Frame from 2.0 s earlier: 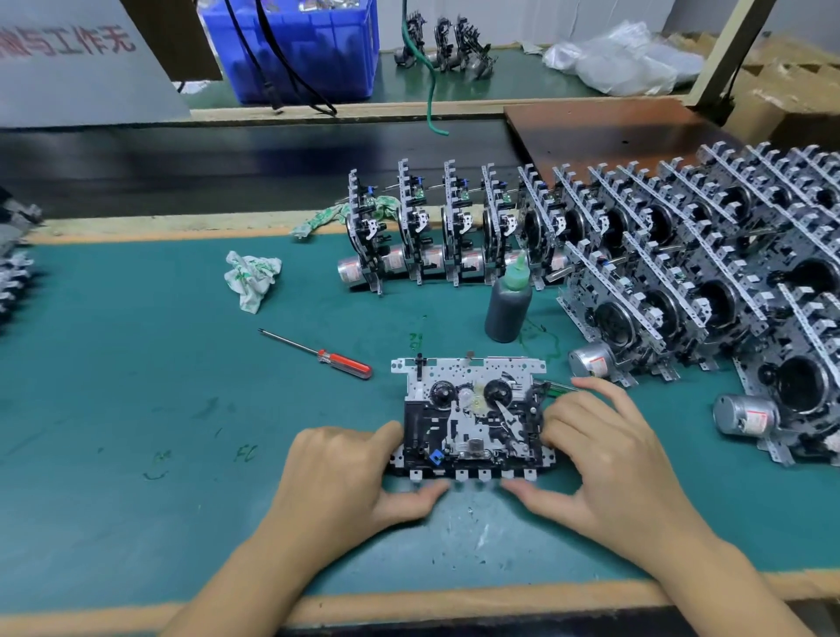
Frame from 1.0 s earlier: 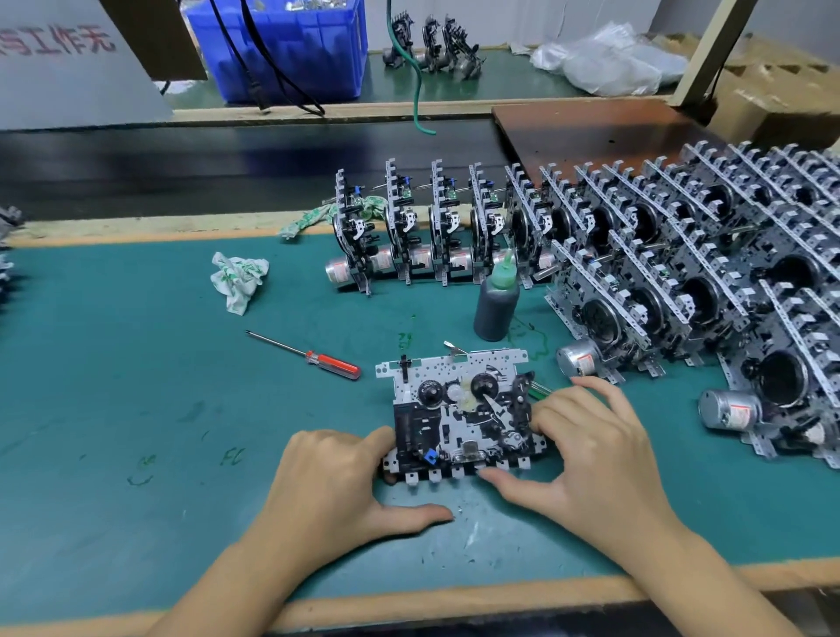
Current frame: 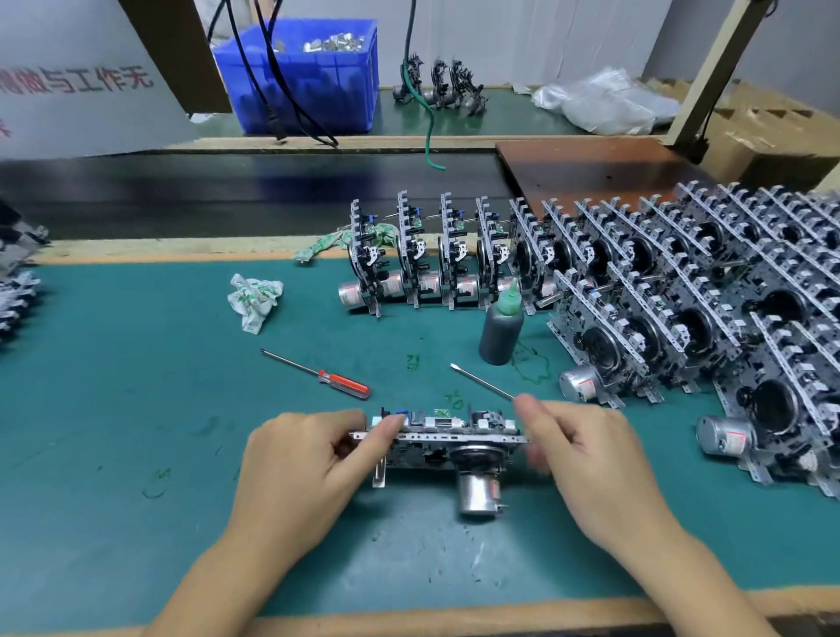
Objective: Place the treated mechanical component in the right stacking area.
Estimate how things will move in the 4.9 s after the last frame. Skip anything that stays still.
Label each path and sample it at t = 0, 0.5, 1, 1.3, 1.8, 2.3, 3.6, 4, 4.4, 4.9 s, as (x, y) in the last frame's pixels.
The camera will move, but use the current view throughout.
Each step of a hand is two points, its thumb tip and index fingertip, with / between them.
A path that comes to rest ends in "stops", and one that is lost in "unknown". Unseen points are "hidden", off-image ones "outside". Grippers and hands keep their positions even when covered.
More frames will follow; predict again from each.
metal cassette mechanism with motor: (444, 450) (446, 448) (437, 424) (451, 434) (427, 405) (427, 407) (429, 408) (427, 409) (418, 412) (422, 431)
dark dropper bottle with green cap: (501, 330) (501, 330) (501, 330) (501, 330) (535, 315) (543, 354) (556, 332) (510, 342) (509, 332) (509, 332)
left hand: (395, 414)/(327, 467) (396, 411)/(396, 407) (426, 497)/(395, 384) (465, 388)/(436, 360) (412, 340)/(415, 347) (414, 340)/(412, 353) (415, 341)/(416, 350) (427, 349)/(416, 355) (418, 353)/(418, 354) (432, 367)/(433, 365)
right hand: (526, 402)/(540, 449) (519, 415)/(504, 432) (496, 430)/(499, 434) (490, 336)/(518, 293) (524, 313)/(549, 290) (530, 320)/(531, 355) (557, 294)/(536, 314) (482, 353)/(518, 319) (442, 393)/(476, 325) (432, 501)/(434, 357)

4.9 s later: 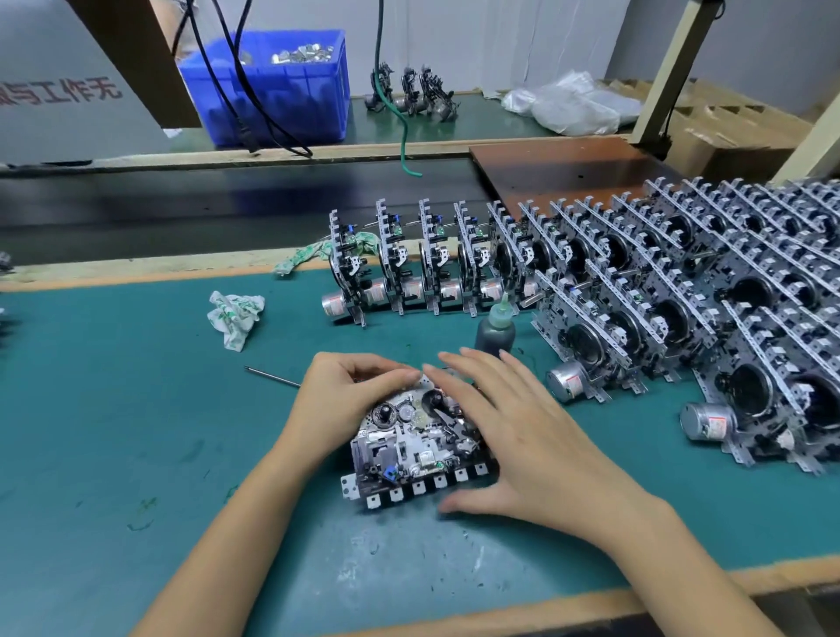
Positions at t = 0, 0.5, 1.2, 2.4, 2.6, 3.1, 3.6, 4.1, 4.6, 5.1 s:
metal cassette mechanism with motor: (415, 439) (432, 446) (447, 415) (457, 419) stops
left hand: (421, 374)/(421, 371) (420, 366)/(422, 442) (426, 356)/(438, 360) (472, 391)/(482, 379) (471, 391)/(479, 378) (469, 389)/(486, 373) (468, 390)/(480, 377) (469, 390)/(481, 379) (470, 386)/(482, 372) (473, 388)/(479, 372)
right hand: (429, 509)/(422, 363) (468, 452)/(500, 421) (465, 428)/(468, 373) (461, 431)/(465, 388) (462, 431)/(464, 387) (485, 430)/(506, 422) (464, 433)/(461, 372) (460, 434)/(463, 391) (478, 429)/(491, 396) (492, 409)/(509, 391)

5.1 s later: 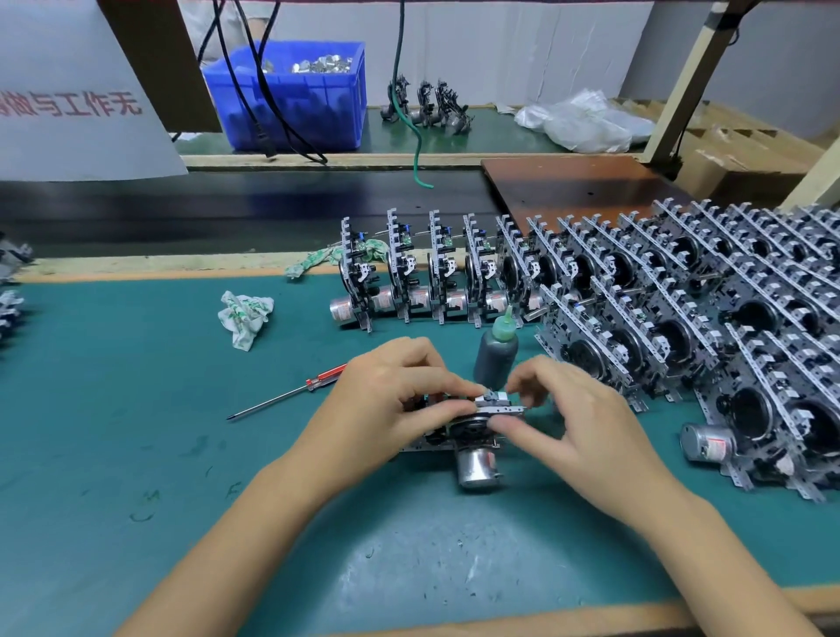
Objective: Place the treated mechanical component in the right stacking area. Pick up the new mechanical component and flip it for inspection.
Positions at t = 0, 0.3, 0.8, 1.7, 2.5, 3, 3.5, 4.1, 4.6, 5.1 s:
metal cassette mechanism with motor: (457, 428) (433, 419) (398, 388) hidden (315, 276) stops
metal cassette mechanism with motor: hidden hidden outside outside outside outside (83, 398) (253, 385) (445, 448) (446, 443)
left hand: (475, 397)/(482, 382) (448, 461)/(428, 464) (421, 444)/(408, 427) (275, 319)/(278, 323) outside (29, 370)/outside (82, 390)/(71, 389) (251, 376)/(253, 361) (435, 424)/(451, 392) (424, 513)/(416, 371)
right hand: (492, 419)/(510, 402) (460, 395)/(501, 402) (390, 381)/(438, 409) (266, 233)/(288, 226) outside (17, 346)/(14, 358) (138, 358)/(141, 381) (319, 388)/(323, 422) (493, 454)/(526, 482) (498, 461)/(524, 482)

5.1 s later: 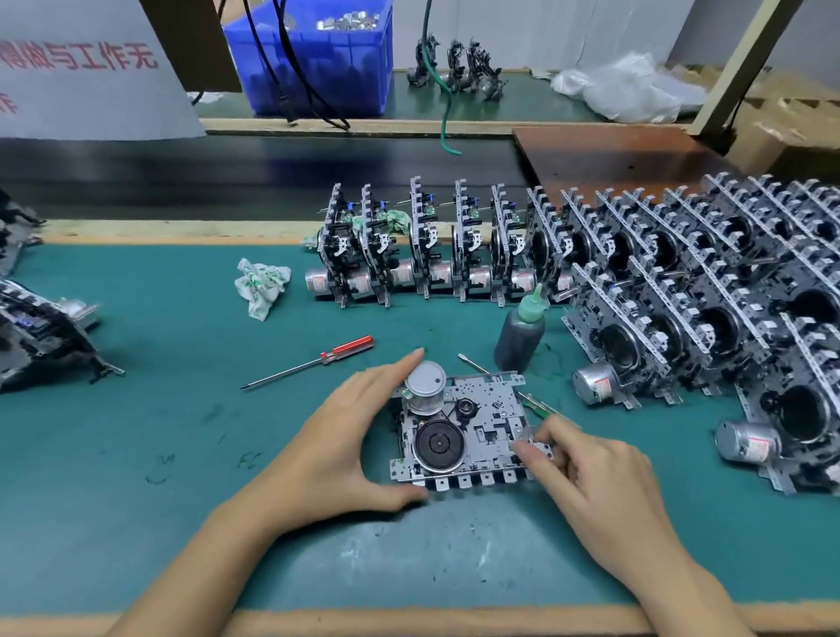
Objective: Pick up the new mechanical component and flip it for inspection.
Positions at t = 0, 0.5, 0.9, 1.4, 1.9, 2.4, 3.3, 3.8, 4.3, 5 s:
metal cassette mechanism with motor: (465, 428) (466, 433) (464, 437) (464, 444) (459, 408) (409, 412) (415, 426) (419, 425) stops
green-handled screwdriver: (522, 395) (522, 395) (522, 395) (522, 395) (522, 395) (500, 382) (543, 463) (529, 487) (521, 489) (529, 485)
left hand: (436, 496)/(434, 349) (445, 498)/(442, 346) (449, 524)/(434, 349) (448, 514)/(438, 351) (399, 417)/(458, 411) (404, 352)/(473, 374) (374, 359)/(455, 391) (380, 361)/(459, 389) stops
right hand: (518, 448)/(543, 470) (513, 446)/(548, 483) (513, 447)/(543, 482) (481, 524)/(460, 360) (464, 505)/(418, 425) (497, 401)/(518, 420) (483, 421)/(504, 464) (454, 440)/(483, 482) (458, 435)/(504, 490) (456, 431)/(521, 481)

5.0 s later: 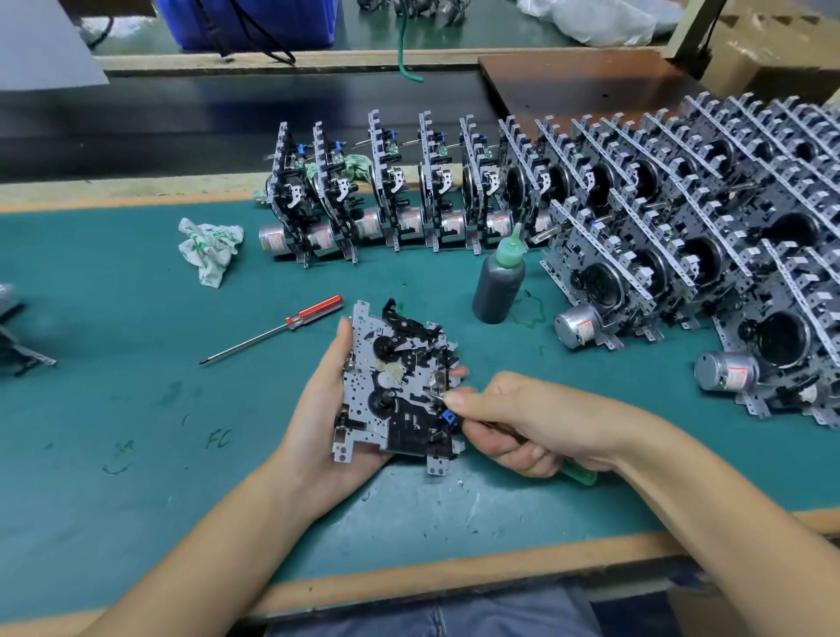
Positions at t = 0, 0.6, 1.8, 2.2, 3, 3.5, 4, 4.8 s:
metal cassette mechanism with motor: (399, 386) (400, 379) (446, 384) stops
green-handled screwdriver: (514, 435) (518, 350) hidden (545, 437) stops
left hand: (352, 323)/(439, 348) (315, 300)/(449, 342) (457, 451)/(371, 456) (434, 472)/(352, 460) (445, 472)/(349, 453) (444, 454)/(347, 458) (447, 490)/(365, 460) (449, 458)/(354, 454)
right hand: (437, 388)/(507, 433) (518, 344)/(515, 386) (488, 421)/(533, 405) (480, 427)/(530, 414) (480, 428)/(530, 418) (480, 430)/(529, 417) (475, 441)/(536, 419) (477, 425)/(533, 414)

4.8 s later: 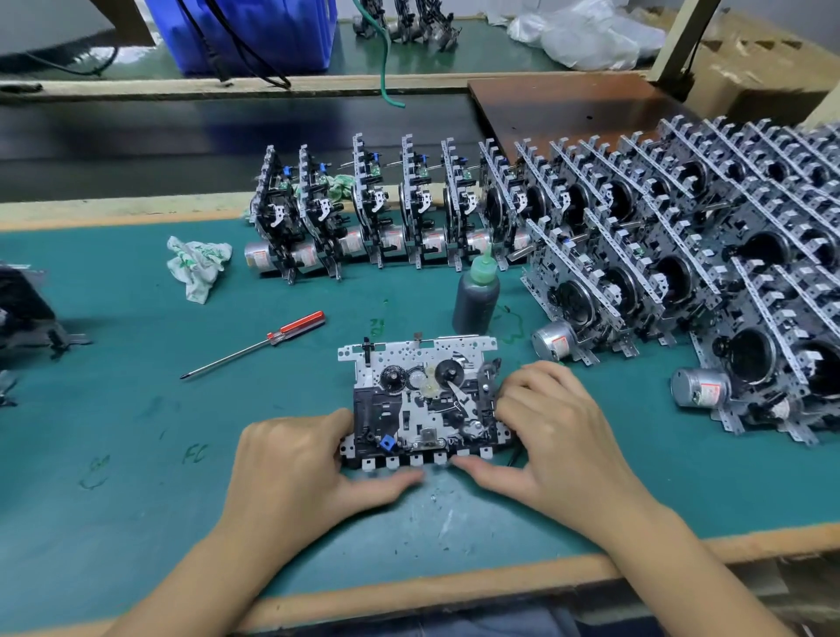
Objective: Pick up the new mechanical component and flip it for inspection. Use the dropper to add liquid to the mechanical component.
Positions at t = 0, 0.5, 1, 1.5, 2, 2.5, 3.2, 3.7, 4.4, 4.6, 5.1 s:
metal cassette mechanism with motor: (424, 402) (428, 405) (414, 393) (402, 387) (395, 374) (395, 370) (393, 368) (393, 368) (392, 367) (392, 367) (381, 370)
dark dropper bottle with green cap: (476, 298) (476, 298) (476, 298) (476, 298) (463, 291) (530, 318) (549, 365) (529, 367) (526, 366) (547, 357) (508, 297)
left hand: (421, 474)/(327, 469) (424, 502)/(333, 475) (407, 445)/(317, 464) (399, 453)/(346, 454) (402, 449)/(327, 473) (391, 442)/(340, 450) (387, 436)/(338, 450) (386, 435)/(338, 450) (387, 437)/(338, 449) (393, 439)/(334, 451) (378, 413)/(311, 466)
right hand: (452, 440)/(509, 430) (447, 450)/(513, 432) (452, 446)/(497, 420) (448, 451)/(458, 372) (438, 304)/(457, 277) (534, 302)/(530, 285) (535, 347)/(533, 350) (515, 353)/(518, 354) (513, 352)/(516, 355) (536, 337)/(537, 335) (481, 316)/(512, 278)

